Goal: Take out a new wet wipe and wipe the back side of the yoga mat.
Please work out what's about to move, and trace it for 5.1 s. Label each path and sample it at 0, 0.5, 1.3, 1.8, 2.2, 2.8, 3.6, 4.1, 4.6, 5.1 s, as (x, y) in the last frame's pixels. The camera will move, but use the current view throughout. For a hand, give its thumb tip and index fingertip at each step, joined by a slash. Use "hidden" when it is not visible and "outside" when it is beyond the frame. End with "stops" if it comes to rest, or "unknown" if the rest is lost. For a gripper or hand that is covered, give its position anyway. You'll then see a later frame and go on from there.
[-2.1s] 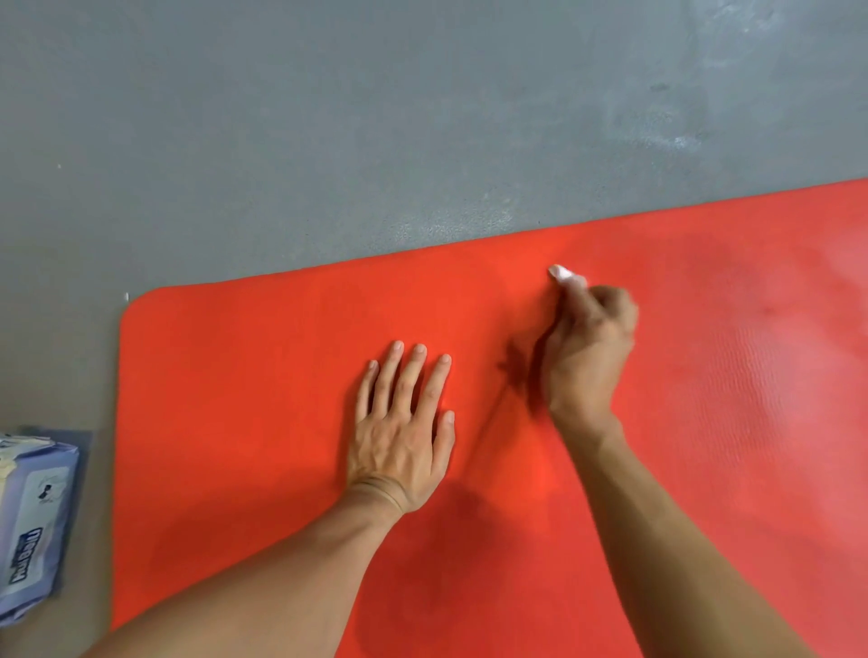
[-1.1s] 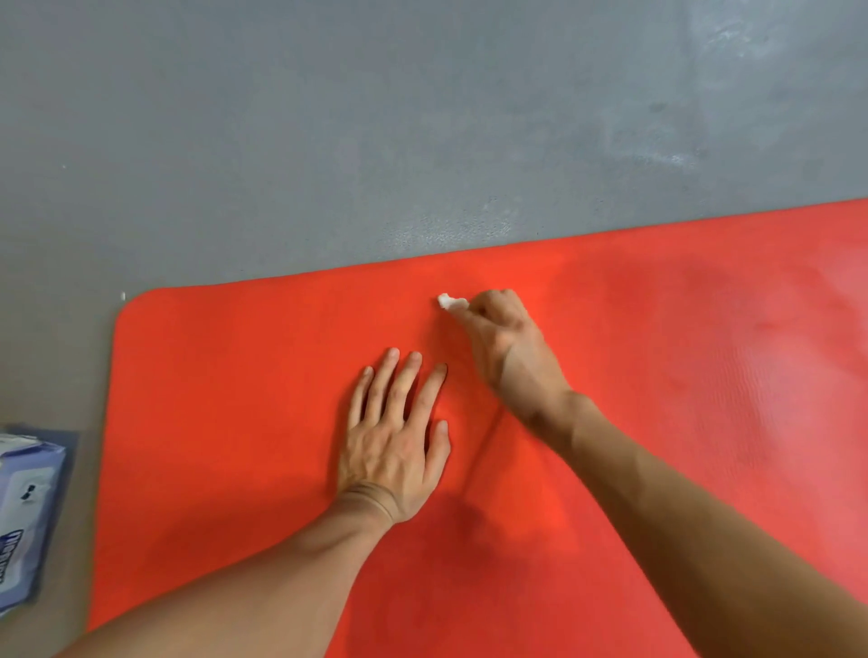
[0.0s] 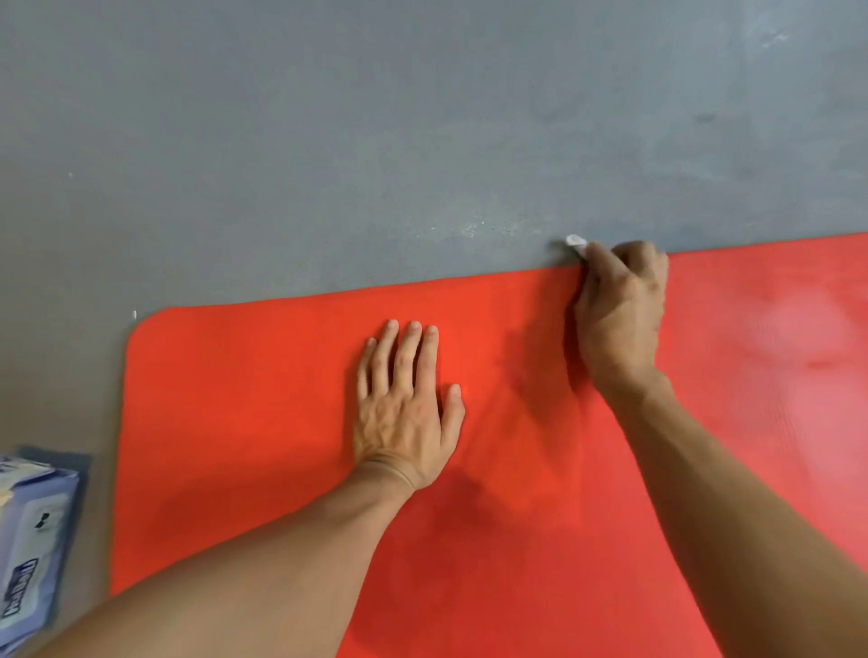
crumpled white wet wipe: (578, 244) (600, 275) (630, 321) (664, 363) (668, 369) (666, 363) (627, 357) (689, 262) (805, 237) (810, 277)
left hand: (447, 383)/(420, 326) (446, 383)/(419, 326) (445, 380)/(420, 324) (444, 381)/(419, 327) (540, 414)/(545, 359) (604, 370)/(591, 307) stops
right hand: (601, 260)/(583, 236) (615, 307)/(603, 278) (642, 356)/(641, 319) (681, 404)/(676, 359) (704, 407)/(678, 361) (692, 396)/(684, 358) (639, 376)/(622, 359) (687, 285)/(682, 270) (778, 260)/(776, 264) (809, 307)/(804, 279)

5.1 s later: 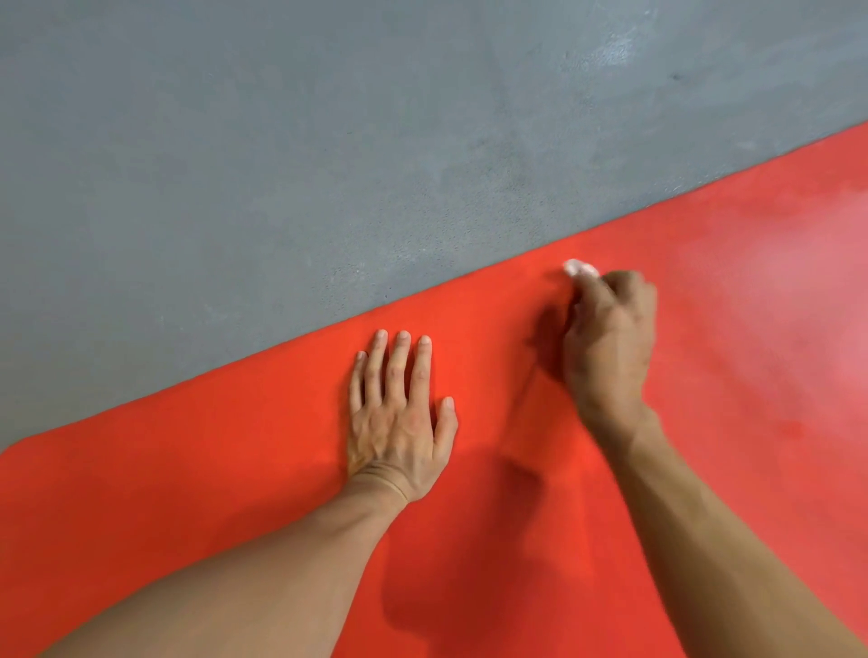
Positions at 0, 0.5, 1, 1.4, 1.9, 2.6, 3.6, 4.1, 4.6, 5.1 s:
crumpled white wet wipe: (579, 269) (499, 344) (473, 404) (467, 419) (533, 407) (479, 475) (590, 409) (603, 406) (601, 405) (599, 425)
left hand: (440, 395)/(414, 337) (442, 394)/(414, 337) (440, 393)/(415, 336) (439, 391)/(413, 334) (443, 393)/(415, 335) (442, 394)/(415, 338) (444, 393)/(418, 336) (474, 470)/(474, 415) (511, 572)/(499, 504) (512, 577)/(501, 504)
right hand: (584, 296)/(578, 271) (498, 361)/(477, 344) (482, 434)/(468, 401) (477, 449)/(468, 411) (547, 441)/(537, 406) (487, 502)/(475, 467) (587, 463)/(594, 411) (611, 450)/(611, 406) (611, 447)/(610, 406) (612, 467)/(607, 424)

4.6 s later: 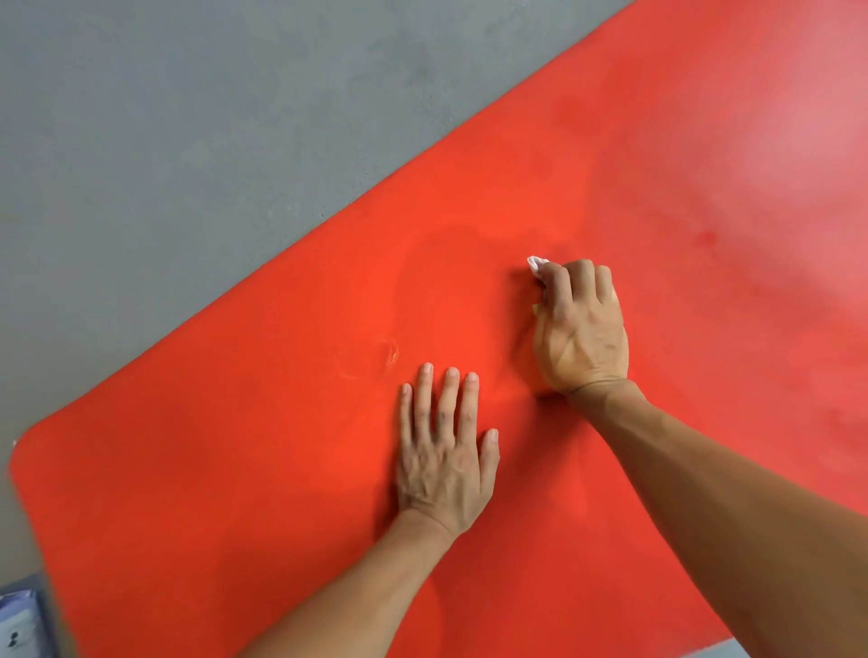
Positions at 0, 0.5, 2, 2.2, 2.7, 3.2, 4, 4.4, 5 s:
crumpled white wet wipe: (537, 265) (536, 281) (495, 376) (590, 304) (508, 386) (508, 386) (566, 409) (623, 343) (606, 411)
left hand: (487, 426)/(465, 373) (487, 428)/(465, 371) (486, 428)/(464, 373) (486, 430)/(464, 372) (484, 429)/(462, 372) (486, 429)/(464, 375) (557, 430)/(568, 422) (614, 360)/(624, 356) (604, 423)/(605, 418)
right hand: (550, 297)/(543, 262) (554, 313)/(541, 276) (507, 409)/(494, 375) (584, 334)/(574, 319) (545, 425)/(558, 382) (615, 492)/(669, 430) (618, 489)/(668, 426) stops

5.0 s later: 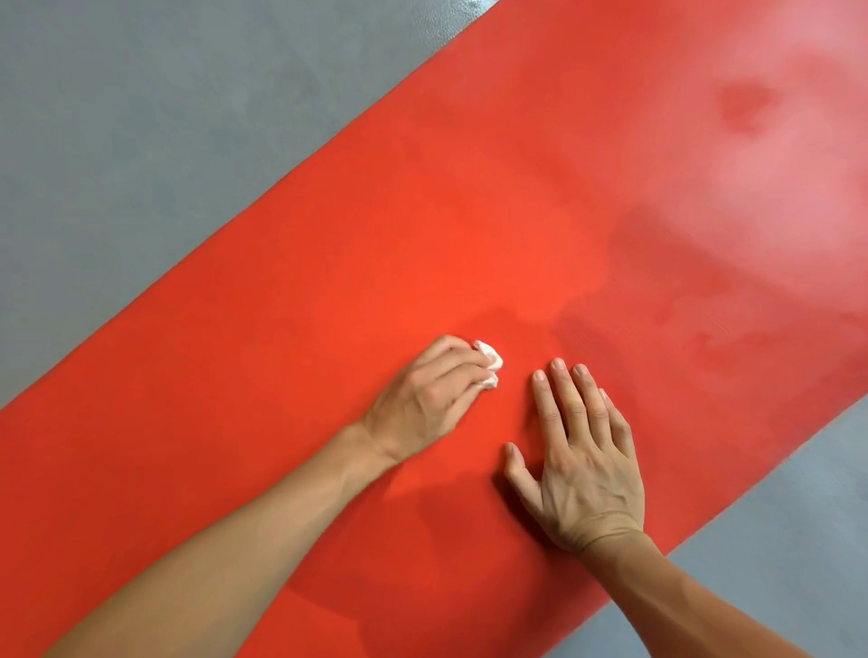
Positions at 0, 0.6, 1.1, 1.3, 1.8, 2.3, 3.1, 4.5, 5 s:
crumpled white wet wipe: (488, 362) (350, 314) (394, 356) (461, 406) (453, 408) (502, 464) (512, 434) (503, 492) (563, 500)
left hand: (486, 373)/(488, 369) (354, 326)/(357, 324) (401, 365)/(408, 366) (459, 416)/(466, 413) (449, 416)/(453, 418) (500, 467)/(499, 467) (506, 435)/(511, 432) (498, 488)/(506, 486) (554, 493)/(562, 489)
right hand: (517, 439)/(555, 373) (516, 439)/(553, 371) (516, 439)/(553, 371) (527, 438)/(551, 372) (536, 438)/(550, 371) (536, 443)/(547, 377) (606, 412)/(607, 350) (611, 413)/(622, 353) (644, 417)/(650, 354)

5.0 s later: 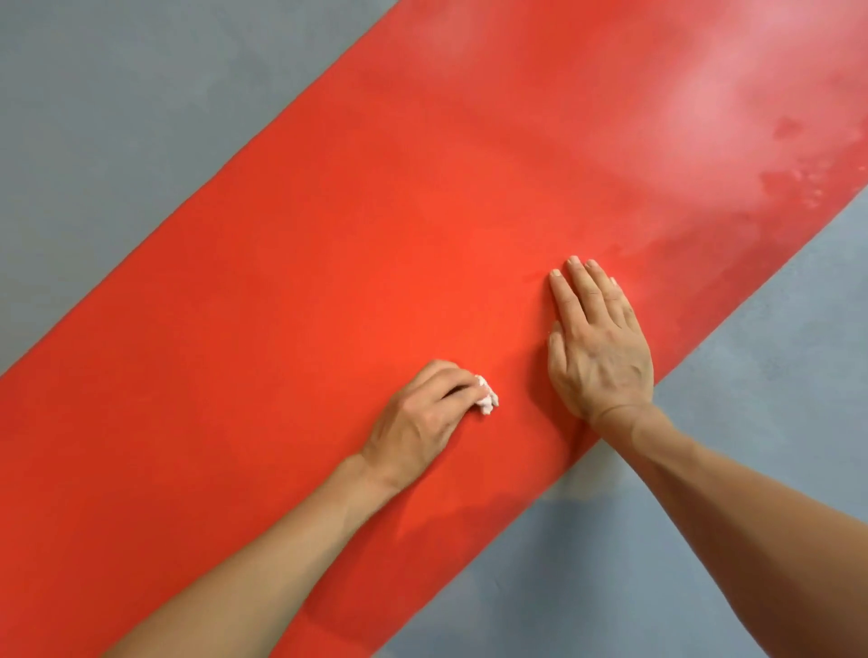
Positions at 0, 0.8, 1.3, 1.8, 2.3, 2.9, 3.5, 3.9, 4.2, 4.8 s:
crumpled white wet wipe: (487, 396) (531, 360) (503, 426) (491, 494) (497, 492) (560, 314) (529, 453) (498, 450) (460, 485) (569, 349)
left hand: (480, 392)/(489, 390) (523, 355)/(533, 358) (496, 420)/(507, 423) (482, 489)/(498, 493) (483, 480)/(503, 482) (545, 309)/(549, 314) (493, 463)/(481, 414) (411, 457)/(377, 409) stops
right hand: (565, 325)/(567, 268) (566, 321)/(567, 271) (567, 329)/(568, 271) (568, 327)/(570, 270) (568, 327)/(567, 270) (576, 318)/(568, 276) (581, 321)/(569, 278) (514, 450)/(512, 429) (490, 474)/(476, 461) (606, 358)/(588, 351)

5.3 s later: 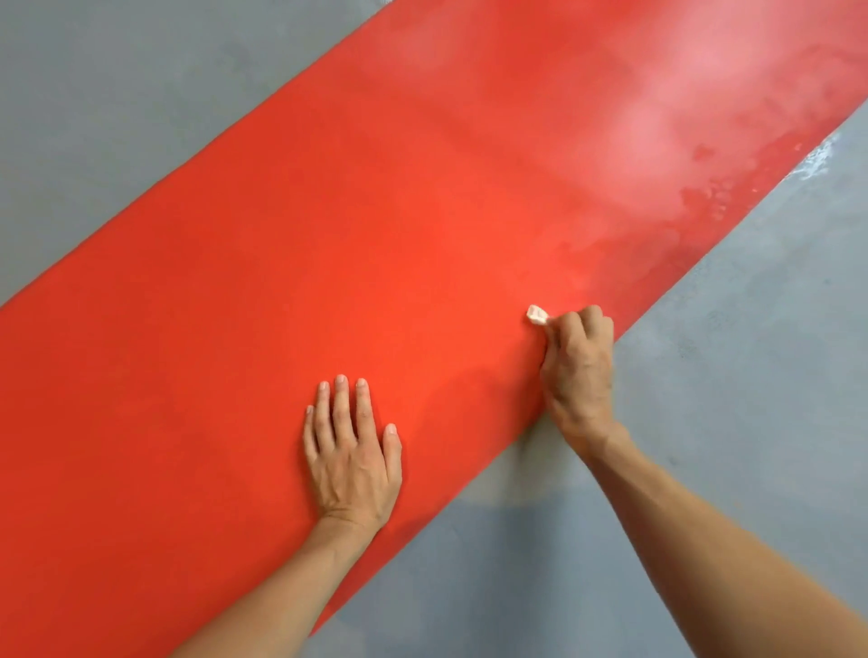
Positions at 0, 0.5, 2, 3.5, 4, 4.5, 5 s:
crumpled white wet wipe: (538, 316) (527, 341) (568, 230) (542, 211) (554, 198) (530, 195) (477, 206)
left hand: (385, 427)/(350, 386) (491, 327)/(462, 284) (486, 335)/(457, 288) (482, 331)/(458, 283) (483, 328)/(458, 282) (485, 329)/(459, 285) (430, 259)/(401, 226)
right hand: (561, 328)/(554, 338) (556, 328)/(541, 333) (587, 230)/(578, 235) (554, 228)/(543, 212) (547, 222)/(544, 224) (540, 221)/(525, 212) (485, 220)/(477, 215)

